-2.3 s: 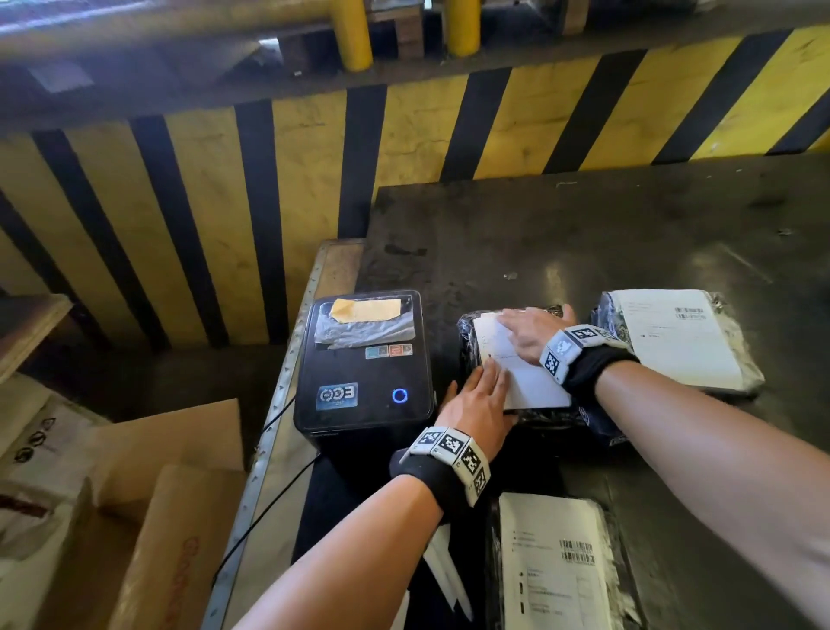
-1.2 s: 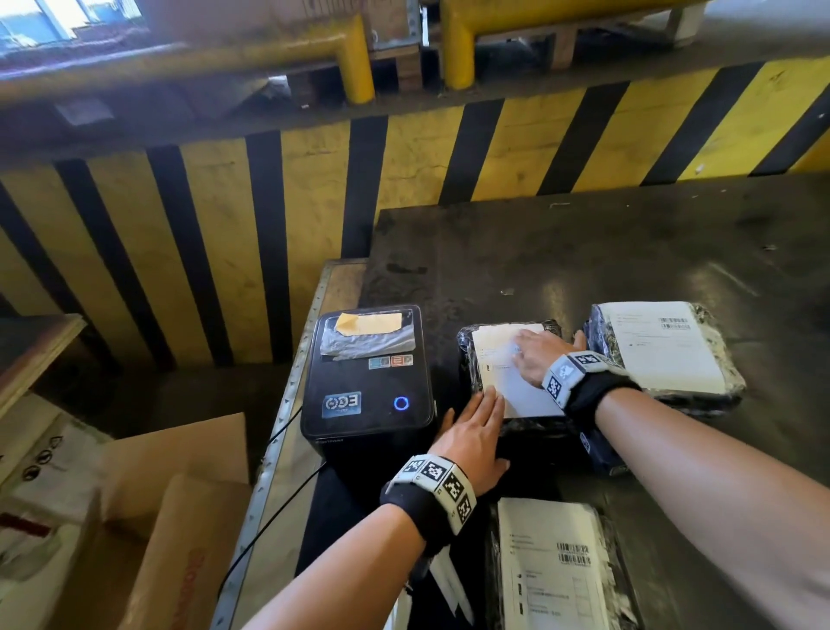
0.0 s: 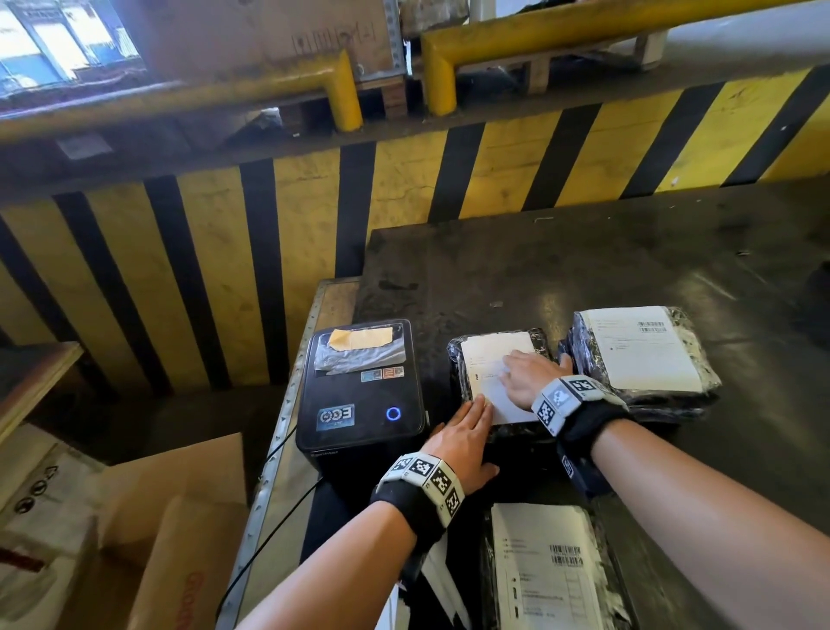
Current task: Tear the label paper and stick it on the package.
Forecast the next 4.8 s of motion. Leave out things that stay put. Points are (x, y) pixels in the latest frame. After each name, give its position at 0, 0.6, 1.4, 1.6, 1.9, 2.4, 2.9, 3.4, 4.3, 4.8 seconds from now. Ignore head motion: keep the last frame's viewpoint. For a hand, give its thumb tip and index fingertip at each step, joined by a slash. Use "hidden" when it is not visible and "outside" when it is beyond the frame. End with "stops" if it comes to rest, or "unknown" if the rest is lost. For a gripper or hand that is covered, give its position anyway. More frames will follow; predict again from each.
black plastic-wrapped package with white label: (502, 378) (502, 378) (502, 378) (502, 378) (502, 378) (502, 378) (504, 382) (503, 384) (496, 379) (522, 459)
left hand: (495, 465)/(487, 397) (487, 470)/(482, 400) (488, 469)/(481, 402) (486, 459)/(479, 392) (478, 459)/(479, 392) (485, 469)/(479, 395) (474, 505)/(448, 446) (456, 535)/(439, 480) stops
right hand: (503, 372)/(508, 373) (492, 390)/(492, 376) (519, 416)/(525, 385) (508, 419)/(509, 389) (538, 462)/(528, 403) (547, 467)/(541, 401) (511, 411)/(562, 374) (505, 410)/(558, 373) (503, 381)/(543, 352) (552, 445)/(578, 396)

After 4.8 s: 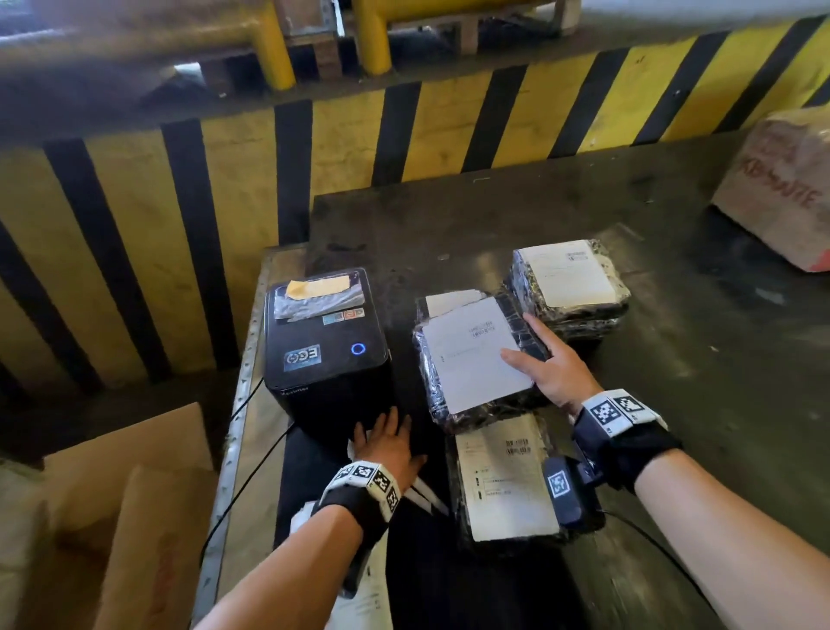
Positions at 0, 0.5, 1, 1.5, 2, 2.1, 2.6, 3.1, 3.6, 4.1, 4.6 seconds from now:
black plastic-wrapped package with white label: (477, 360) (497, 471) (444, 536) stops
white barcode shipping label: (353, 578) (353, 578) (353, 578) (353, 578) (367, 550) (361, 546) (342, 501) (296, 490) (281, 459) (277, 452) (310, 491)
left hand: (423, 453)/(406, 411) (424, 482)/(412, 436) (371, 505)/(365, 456) (299, 600)/(296, 539) (301, 599)/(300, 547) (297, 573)/(292, 509) (277, 493)/(291, 478) (258, 451)/(264, 438) (228, 425)/(236, 409) (231, 420)/(239, 396) (268, 429)/(277, 424)
right hand: (501, 352)/(520, 314) (536, 461)/(561, 419) (412, 471)/(422, 432) (356, 584)/(383, 587) (382, 551)/(388, 561) (375, 542)/(372, 548) (310, 482)/(308, 446) (275, 477)/(268, 462) (316, 429)/(308, 442) (305, 436)/(282, 465) (284, 431)/(263, 452)

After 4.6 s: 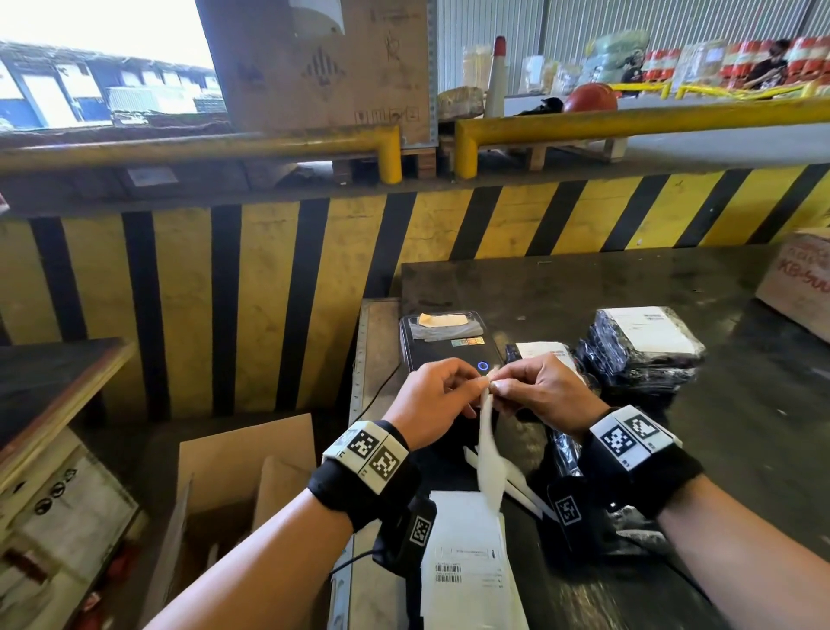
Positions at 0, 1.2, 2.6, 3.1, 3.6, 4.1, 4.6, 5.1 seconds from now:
white barcode shipping label: (490, 442) (520, 456) (414, 400) (315, 474) (373, 467) (479, 412) (547, 364) (581, 311)
white label backing paper: hidden hidden (512, 391) (499, 426) (495, 486) stops
left hand: (484, 379)/(483, 380) (494, 390)/(495, 391) (354, 405)/(358, 399) (283, 428)/(289, 419) (337, 404)/(347, 400) (448, 340)/(450, 344) (491, 336)/(489, 339) (551, 319)/(553, 307)
right hand: (492, 383)/(485, 391) (489, 407)/(488, 409) (562, 375)/(567, 366) (475, 401)/(472, 393) (481, 435)/(479, 426) (482, 390)/(483, 385) (573, 351)/(569, 340) (609, 306)/(605, 295)

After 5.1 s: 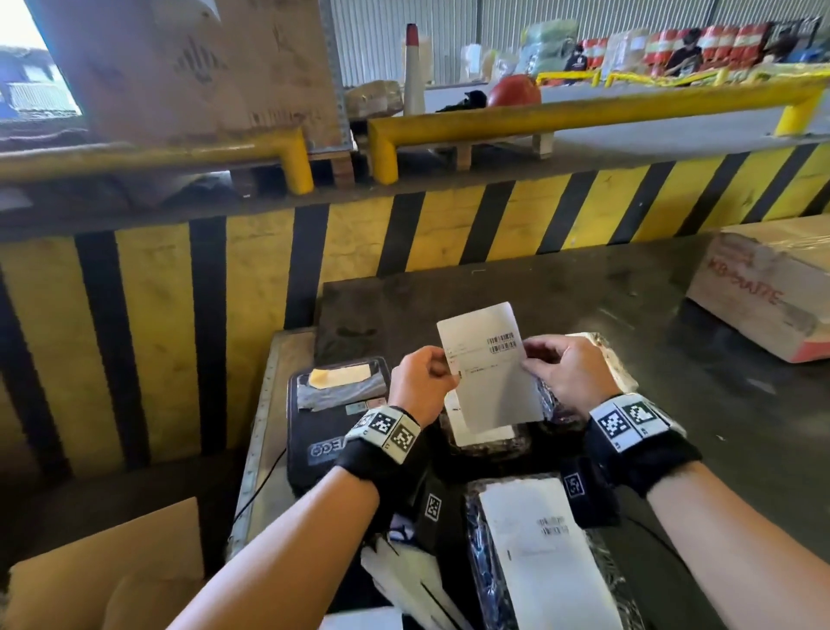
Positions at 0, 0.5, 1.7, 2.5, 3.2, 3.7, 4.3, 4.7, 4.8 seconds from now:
white barcode shipping label: (490, 368) (475, 390) (477, 402) (477, 401) (473, 407) stops
left hand: (457, 378)/(456, 365) (443, 388)/(444, 381) (447, 400)/(444, 389) (458, 403)/(457, 389) (470, 454)/(461, 418) (473, 452)/(463, 416) (473, 458)/(460, 421) (468, 467)/(460, 427) (465, 466)/(459, 428)
right hand: (522, 359)/(518, 344) (495, 382)/(487, 377) (503, 387)/(501, 392) (483, 388)/(488, 381) (481, 396)/(480, 394) (456, 391)/(457, 394) (463, 399)/(460, 391) (478, 401)/(477, 403) (465, 402)/(465, 407)

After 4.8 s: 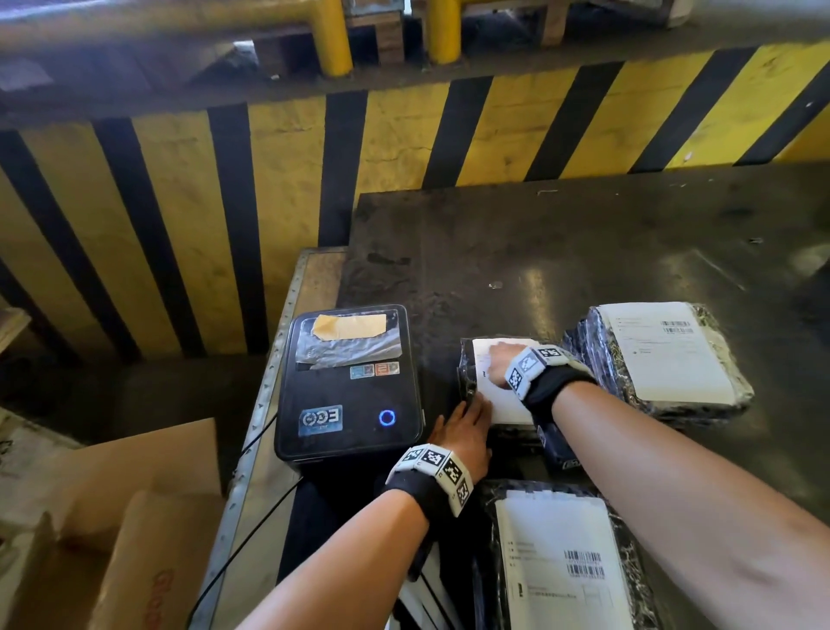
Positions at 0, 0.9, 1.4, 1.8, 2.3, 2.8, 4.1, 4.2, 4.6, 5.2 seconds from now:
black plastic-wrapped package with white label: (507, 386) (507, 386) (507, 386) (507, 386) (507, 386) (507, 386) (500, 379) (496, 373) (483, 361) (592, 486)
white barcode shipping label: (507, 382) (507, 382) (507, 382) (507, 382) (507, 382) (507, 382) (500, 376) (496, 369) (478, 360) (586, 470)
left hand: (487, 448)/(488, 399) (466, 443)/(485, 402) (464, 445)/(484, 405) (471, 443)/(484, 402) (491, 455)/(483, 402) (484, 456)/(482, 400) (451, 522)/(447, 464) (452, 523)/(448, 465) (445, 525)/(441, 469) (424, 547)/(416, 491)
right hand: (500, 372)/(499, 375) (532, 402)/(528, 377) unknown

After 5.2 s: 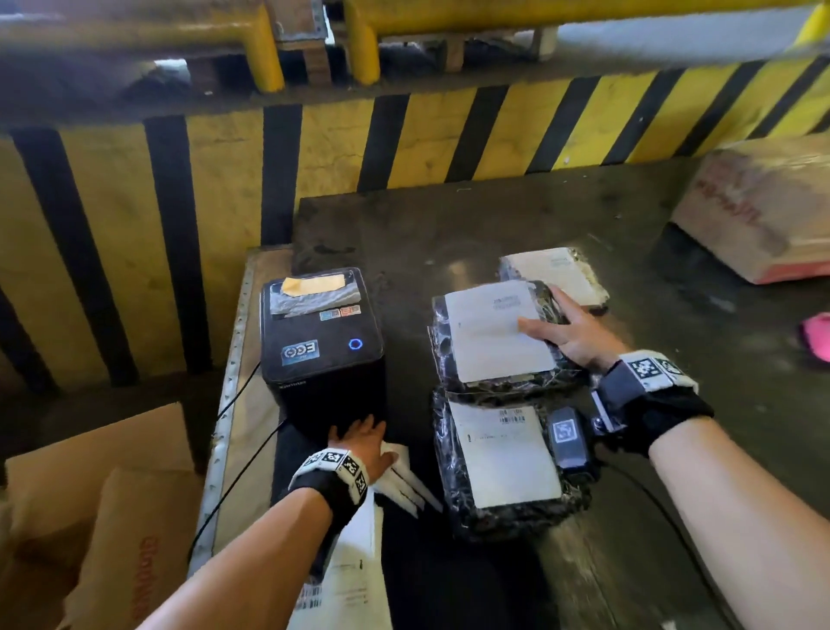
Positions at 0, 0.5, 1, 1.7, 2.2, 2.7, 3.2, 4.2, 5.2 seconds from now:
black plastic-wrapped package with white label: (503, 336) (504, 437) (489, 481) (391, 581) stops
white barcode shipping label: (499, 330) (503, 414) (498, 430) (484, 443) (484, 443) (484, 443) (484, 443) hidden hidden
white barcode shipping label: (344, 578) (344, 578) (344, 578) (344, 578) (357, 545) (363, 531) (341, 467) (263, 445) (262, 431)
left hand: (395, 451)/(383, 416) (405, 460)/(389, 421) (361, 479)/(347, 431) (300, 598)/(292, 536) (298, 605)/(295, 541) (302, 540)/(292, 464) (270, 467)/(283, 453) (216, 388)/(224, 375) (218, 377)/(228, 353)
right hand: (510, 320)/(537, 283) (525, 408)/(545, 360) (489, 401)/(503, 359) (347, 566)/(380, 549) (373, 536)/(392, 569) (343, 520)/(354, 529) (364, 469)/(370, 463) (327, 431)/(309, 455) (286, 425)/(267, 443)

